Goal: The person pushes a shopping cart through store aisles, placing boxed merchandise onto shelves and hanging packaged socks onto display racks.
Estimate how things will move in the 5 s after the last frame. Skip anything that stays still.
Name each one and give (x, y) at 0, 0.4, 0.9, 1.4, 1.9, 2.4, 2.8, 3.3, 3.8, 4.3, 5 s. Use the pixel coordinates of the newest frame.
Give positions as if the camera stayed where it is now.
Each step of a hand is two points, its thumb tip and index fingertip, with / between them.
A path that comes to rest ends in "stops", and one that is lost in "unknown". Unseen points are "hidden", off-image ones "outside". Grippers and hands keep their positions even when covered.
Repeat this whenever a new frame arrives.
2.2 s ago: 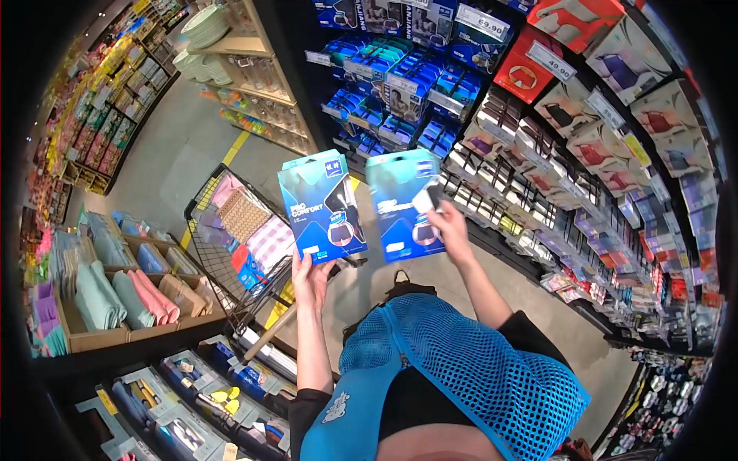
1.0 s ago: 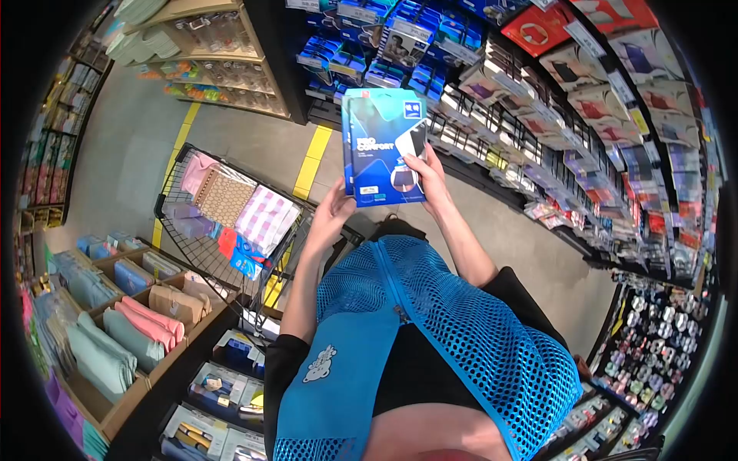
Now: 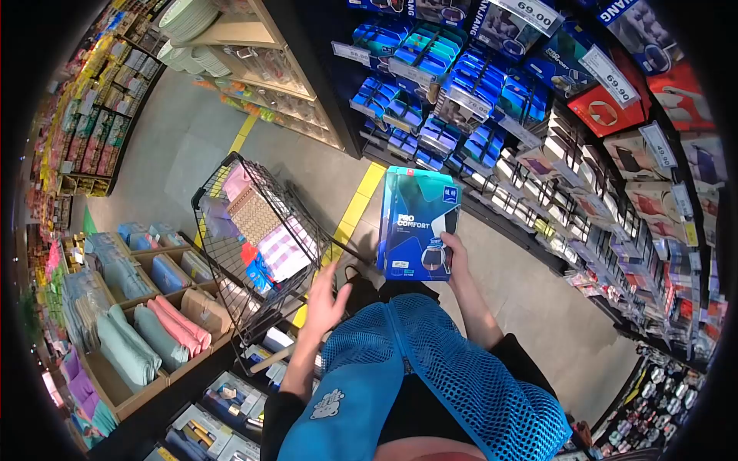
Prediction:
black wire shopping cart: (259, 242) (254, 238) (247, 222) (244, 194) (245, 189) (255, 193) (259, 193) (241, 198) (241, 198) (241, 198) (251, 195)
blue Pro Comfort box with red sticker: (421, 227) (420, 246) (435, 258) (432, 300) (485, 306) (525, 305) (520, 301) (404, 285) (361, 293) (410, 281) (452, 219)
blue Pro Comfort box: (386, 221) (390, 231) (406, 234) (409, 274) (469, 279) (510, 283) (502, 280) hidden hidden hidden (420, 196)
left hand: (347, 286)/(332, 264) (288, 348)/(280, 346) (292, 304)/(282, 311) (289, 243)/(281, 250) (285, 237)/(269, 238) (298, 262)/(268, 239) (301, 255)/(269, 239) (369, 276)/(380, 255) (333, 287)/(345, 269) (383, 282)/(382, 251) (311, 212)/(296, 208)
right hand: (442, 232)/(431, 229) (440, 264)/(429, 260) (450, 275)/(435, 263) (449, 317)/(438, 305) (497, 325)/(489, 311) (534, 320)/(526, 311) (529, 318)/(521, 312) (426, 300)/(430, 275) (374, 312)/(390, 289) (425, 296)/(425, 281) (465, 237)/(462, 223)

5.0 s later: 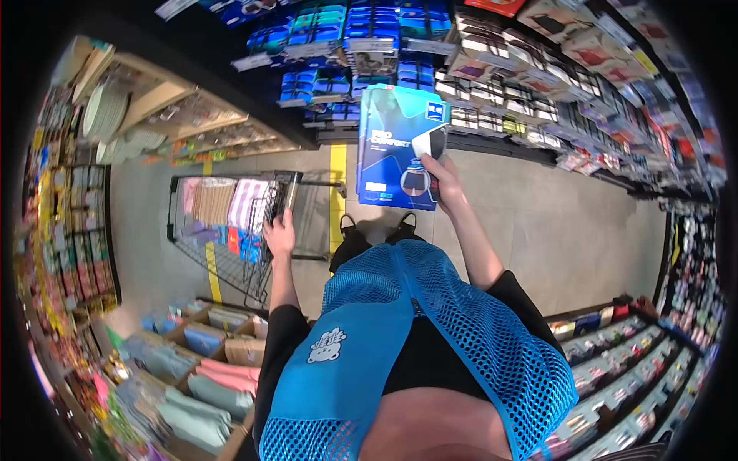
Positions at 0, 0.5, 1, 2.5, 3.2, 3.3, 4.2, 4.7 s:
black wire shopping cart: (231, 225) (207, 222) (207, 222) (240, 236) (261, 217) (265, 214) (303, 234) (282, 240)
blue Pro Comfort box with red sticker: (404, 149) (346, 161) (330, 171) (512, 273) (517, 258) (509, 258) (547, 197) (505, 201)
blue Pro Comfort box: (364, 144) hidden hidden (488, 257) (489, 239) (481, 241) (518, 186) (470, 189)
left hand: (288, 210)/(275, 216) (281, 185)/(299, 168) (294, 201)/(303, 161) (270, 231)/(268, 241) (312, 241)/(301, 252) (316, 251)/(301, 256) (369, 268)/(339, 268) (359, 293)/(335, 275)
right hand: (423, 158)/(416, 148) (365, 162)/(369, 149) (367, 167)/(360, 157) (521, 291)/(510, 280) (525, 280)/(508, 280) (521, 276)/(508, 263) (565, 217)/(543, 203) (525, 219)/(512, 219)

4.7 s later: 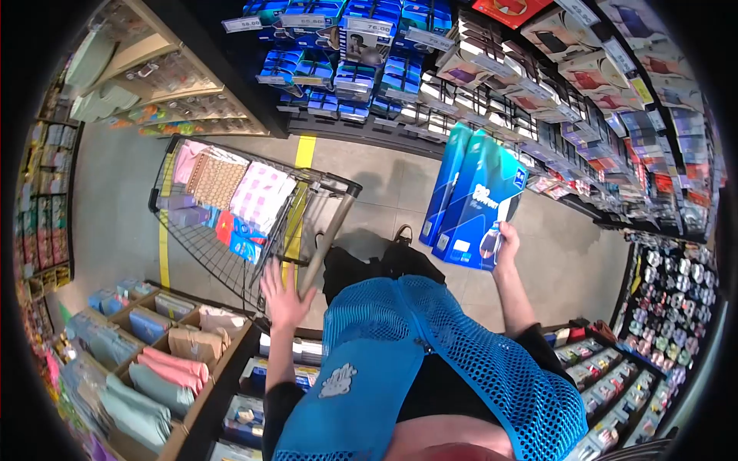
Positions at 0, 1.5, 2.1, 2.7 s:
black wire shopping cart: (236, 219) (273, 164) (237, 179) (199, 176)
blue Pro Comfort box with red sticker: (483, 204) (436, 195) (409, 183) (362, 159)
blue Pro Comfort box: (447, 188) (406, 182) (378, 178) (335, 164)
left hand: (313, 289)/(289, 266) (333, 239)/(318, 215) (294, 248)/(281, 232) (272, 231)/(261, 206)
right hand: (503, 224)/(488, 224) (454, 208)/(437, 197) (425, 197)/(412, 188) (375, 160)/(369, 170)

